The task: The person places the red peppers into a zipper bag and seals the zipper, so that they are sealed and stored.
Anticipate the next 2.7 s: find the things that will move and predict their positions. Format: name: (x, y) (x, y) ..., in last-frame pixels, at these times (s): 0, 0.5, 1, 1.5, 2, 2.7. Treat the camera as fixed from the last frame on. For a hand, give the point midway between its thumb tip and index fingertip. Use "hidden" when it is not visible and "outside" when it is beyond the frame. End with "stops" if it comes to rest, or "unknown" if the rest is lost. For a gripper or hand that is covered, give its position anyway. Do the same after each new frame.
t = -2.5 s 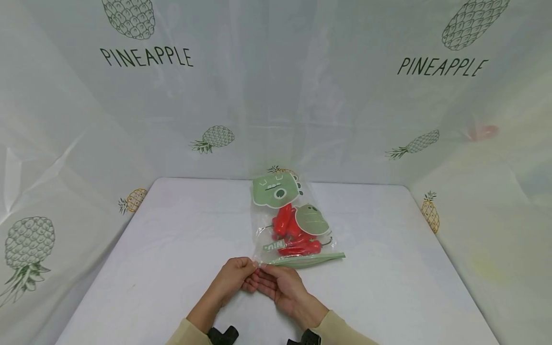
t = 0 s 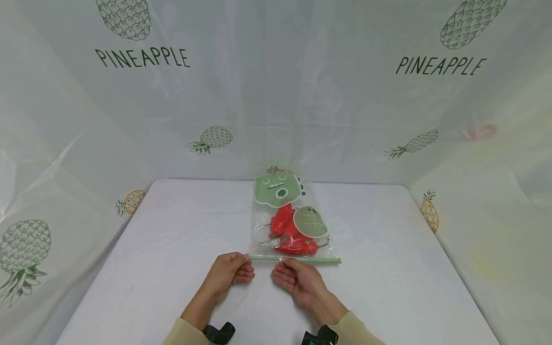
right hand: (282, 264) (293, 264) (299, 264) (304, 264) (315, 265) (332, 264)

